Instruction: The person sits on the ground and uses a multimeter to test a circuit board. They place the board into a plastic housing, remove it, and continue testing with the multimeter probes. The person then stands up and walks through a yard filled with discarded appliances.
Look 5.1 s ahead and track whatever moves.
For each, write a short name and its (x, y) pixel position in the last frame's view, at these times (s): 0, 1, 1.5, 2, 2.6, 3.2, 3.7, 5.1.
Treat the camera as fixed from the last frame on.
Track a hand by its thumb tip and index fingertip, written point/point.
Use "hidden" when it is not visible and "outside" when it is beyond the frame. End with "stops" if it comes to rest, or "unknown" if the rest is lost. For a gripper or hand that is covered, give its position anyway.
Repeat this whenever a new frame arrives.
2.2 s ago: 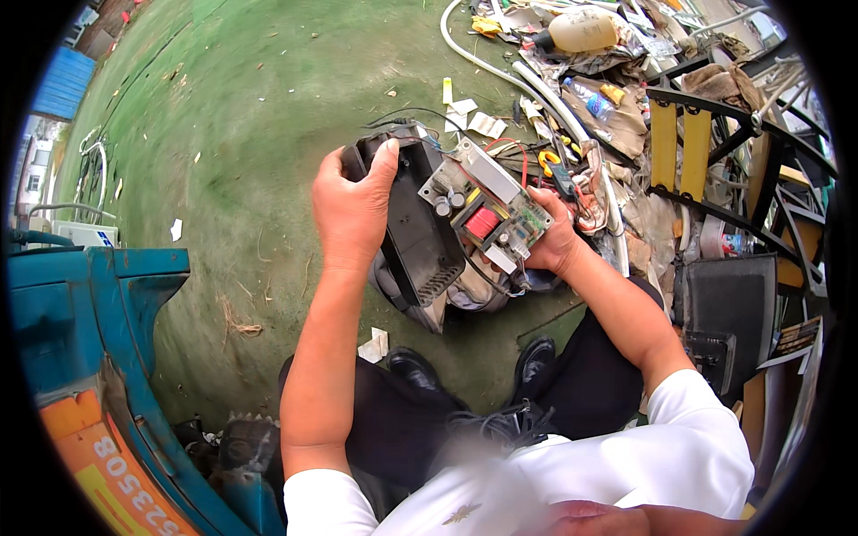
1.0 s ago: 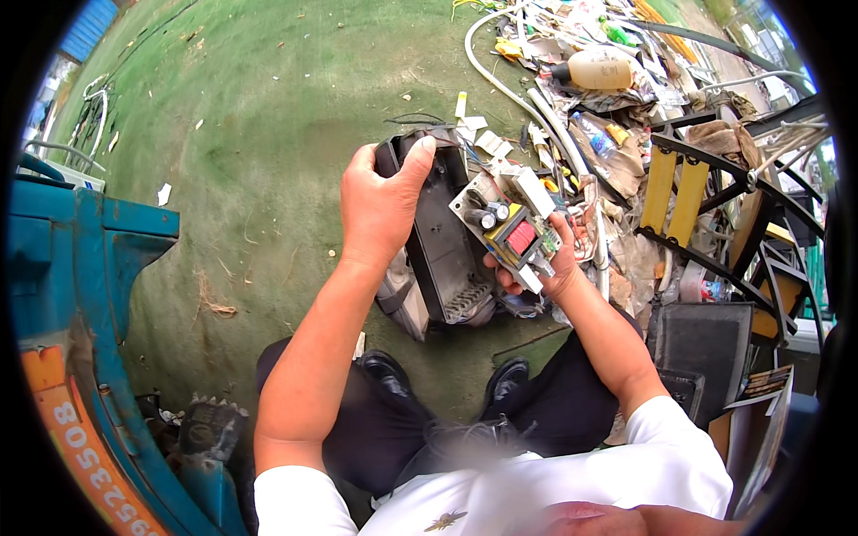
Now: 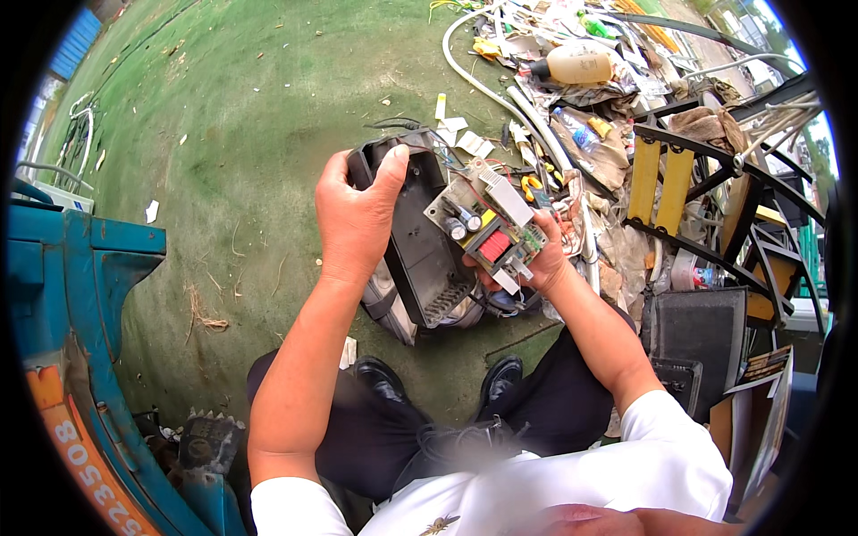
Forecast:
black plastic housing: (418, 234) (413, 236) (413, 235) (401, 215) (405, 214) (403, 216) (402, 223) (393, 227)
green circuit board: (487, 224) (479, 223) (477, 223) (473, 213) (464, 214) (468, 205) (445, 211) (455, 215)
left hand: (403, 150)/(384, 164) (396, 152)/(377, 167) (395, 153)/(374, 165) (384, 150)/(361, 153) (385, 157)/(371, 155) (370, 155)/(366, 161) (367, 165)/(375, 166) (356, 153)/(369, 155)
right hand: (541, 202)/(473, 202) (529, 207)/(474, 205) (527, 209)/(481, 210) (521, 221)/(469, 213) (474, 267)/(484, 203) (467, 253)/(496, 198) (445, 261)/(474, 205) (485, 214)/(476, 205)

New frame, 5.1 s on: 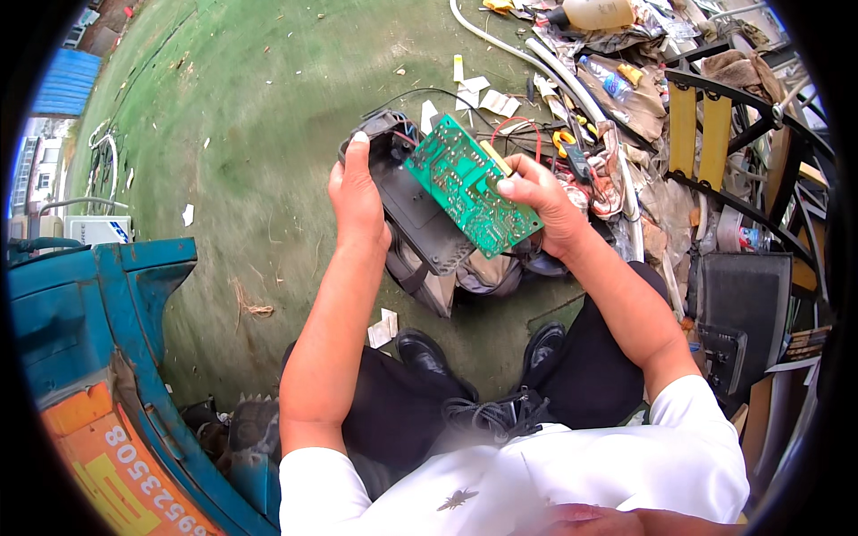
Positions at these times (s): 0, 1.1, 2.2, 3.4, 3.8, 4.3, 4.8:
black plastic housing: (410, 204) (413, 197) (420, 203) (419, 207) (416, 207) (428, 215) (427, 216)
left hand: (360, 135)/(377, 134) (356, 141)/(398, 124) (374, 164)/(401, 146) (369, 173)/(401, 152) (365, 175)/(395, 154) (382, 172)/(400, 159) (382, 175)/(396, 165)
right hand: (501, 182)/(495, 172) (487, 219)/(490, 189) (476, 229)/(495, 182) (469, 238)/(501, 203) (467, 236)/(511, 162) (503, 186)/(502, 174) (507, 182)/(503, 172)

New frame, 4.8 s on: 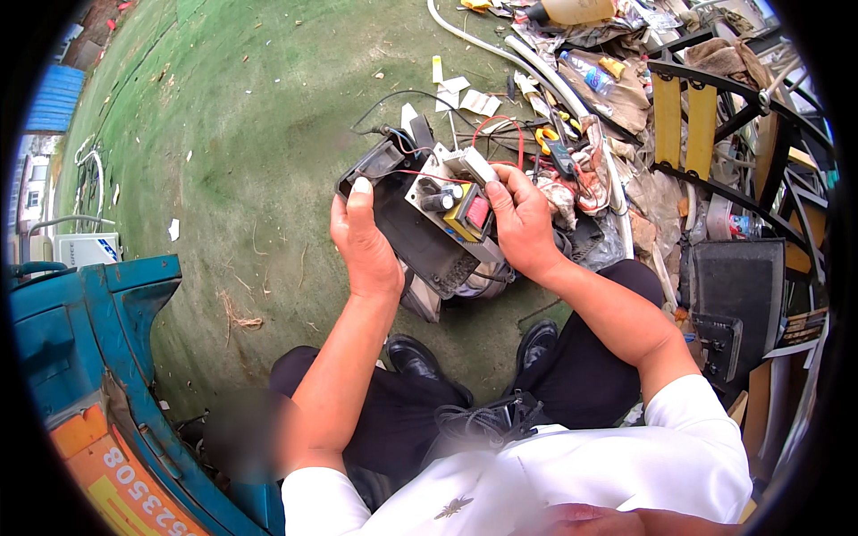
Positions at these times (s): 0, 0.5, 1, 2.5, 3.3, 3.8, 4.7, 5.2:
black plastic housing: (408, 222) (402, 204) (397, 204) (403, 225) (405, 230) (412, 232) stops
left hand: (360, 183)/(375, 172) (375, 198)/(368, 171) (377, 199)/(367, 174) (345, 183)/(374, 164) (361, 179)/(379, 164) (364, 183)/(381, 166) (361, 182)/(389, 166) (368, 178)/(387, 166)
right hand: (489, 183)/(485, 173) (496, 185)/(489, 169) (494, 188)/(487, 171) (473, 203)/(480, 187) (457, 241)/(486, 174) stops

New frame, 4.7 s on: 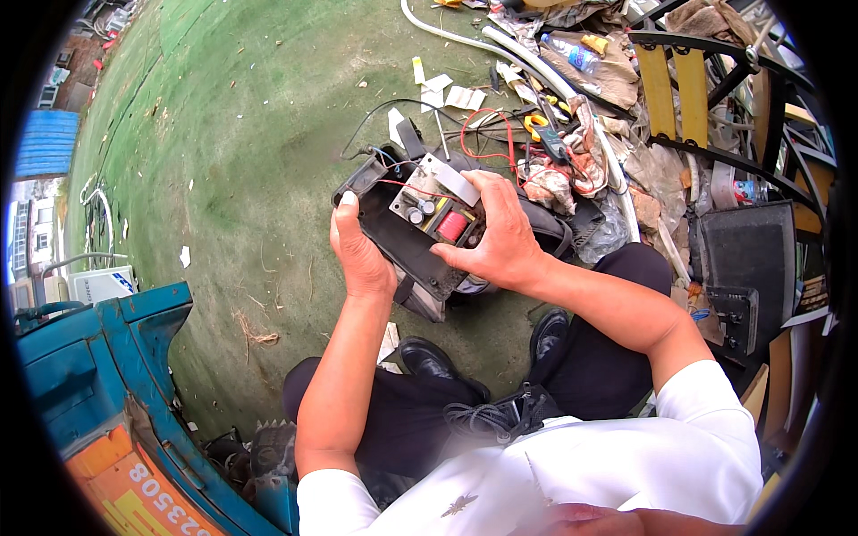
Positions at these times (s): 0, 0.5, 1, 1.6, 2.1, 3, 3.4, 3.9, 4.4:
black plastic housing: (399, 234) (402, 236) (393, 246) (409, 254) (418, 257) (412, 263) (417, 258) (420, 275) (420, 275)
green circuit board: (441, 208) (441, 209) (434, 241) (452, 266) stops
yellow-jawed clamp multimeter: (548, 138) (548, 138) (548, 138) (548, 135) (493, 104) (445, 172) (445, 172) (445, 172) (462, 164)
red and black test probes: hidden hidden (526, 108) (526, 108) (524, 118) (521, 132) (541, 107) (570, 96) (602, 106)
left hand: (346, 195)/(373, 175) (353, 189)/(373, 175) (358, 199)/(381, 188) (377, 206)/(392, 195) (387, 206)/(393, 203) (388, 221)/(396, 210) (396, 215)/(397, 209) (434, 188)/(406, 177) (473, 188)/(455, 196)
right hand: (446, 248)/(470, 171) (446, 245)/(471, 174) (453, 210)/(424, 231) (531, 141)/(551, 134) (492, 132)/(517, 122) (512, 148)/(534, 138) (534, 114)/(541, 118) (560, 76)/(546, 92) (573, 82)/(563, 100)

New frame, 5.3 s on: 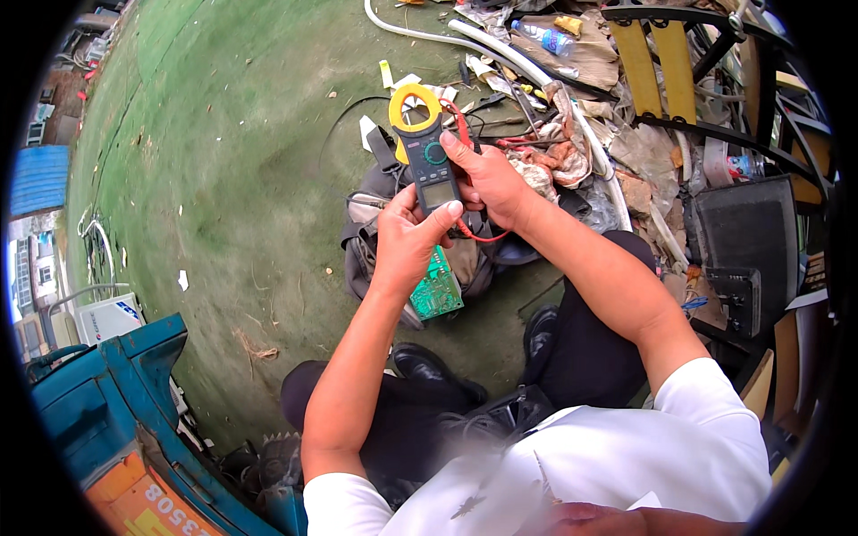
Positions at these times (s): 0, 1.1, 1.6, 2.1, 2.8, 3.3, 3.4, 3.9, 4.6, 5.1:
yellow-jawed clamp multimeter: (426, 154) (407, 168) (409, 173) (407, 181) (412, 175) (407, 176) (406, 175) (415, 182) (409, 176) (406, 179)
red and black test probes: (465, 133) (448, 149) (447, 152) (446, 160) (449, 155) (445, 156) (444, 155) (444, 158) (435, 150) (434, 152)
left hand: (461, 203)/(453, 189) (442, 212)/(438, 203) (447, 221)/(435, 201) (442, 231)/(433, 213) (450, 226)/(437, 204) (429, 228)/(427, 209) (419, 225)/(427, 211) (403, 220)/(419, 226) (437, 224)/(435, 212) (435, 239)/(428, 210)
right hand: (446, 134)/(442, 169) (429, 154)/(432, 185) (428, 161)/(429, 186) (422, 163)/(418, 189) (428, 160)/(422, 187) (419, 162)/(407, 185) (418, 162)/(407, 189) (415, 164)/(395, 200) (429, 154)/(397, 184) (422, 158)/(401, 181)

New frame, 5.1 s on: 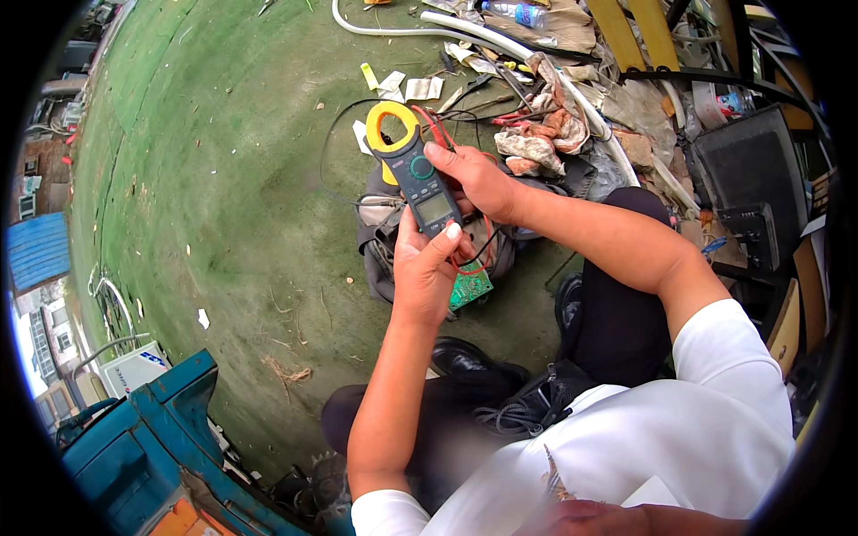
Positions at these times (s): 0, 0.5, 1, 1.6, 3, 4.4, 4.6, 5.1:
yellow-jawed clamp multimeter: (416, 170) (377, 194) (566, 214) (710, 310) (195, 256) (230, 228) (350, 218) (334, 185)
red and black test probes: (441, 137) (452, 147) (477, 186) (477, 186) (512, 134) (551, 106) (539, 96) (514, 139)
left hand: (457, 223)/(443, 197) (371, 223)/(412, 186) (572, 310)/(544, 224) (688, 408)/(692, 273) (212, 273)/(217, 263) (285, 251)/(258, 226) (367, 267)/(335, 227) (383, 248)/(370, 201)
right hand: (427, 147)/(410, 174) (431, 157)/(433, 177) (471, 136)/(486, 117) (481, 116)/(485, 117) (521, 144)/(508, 130) (442, 294)/(435, 284) (450, 177)/(442, 169) (458, 181)/(460, 185)

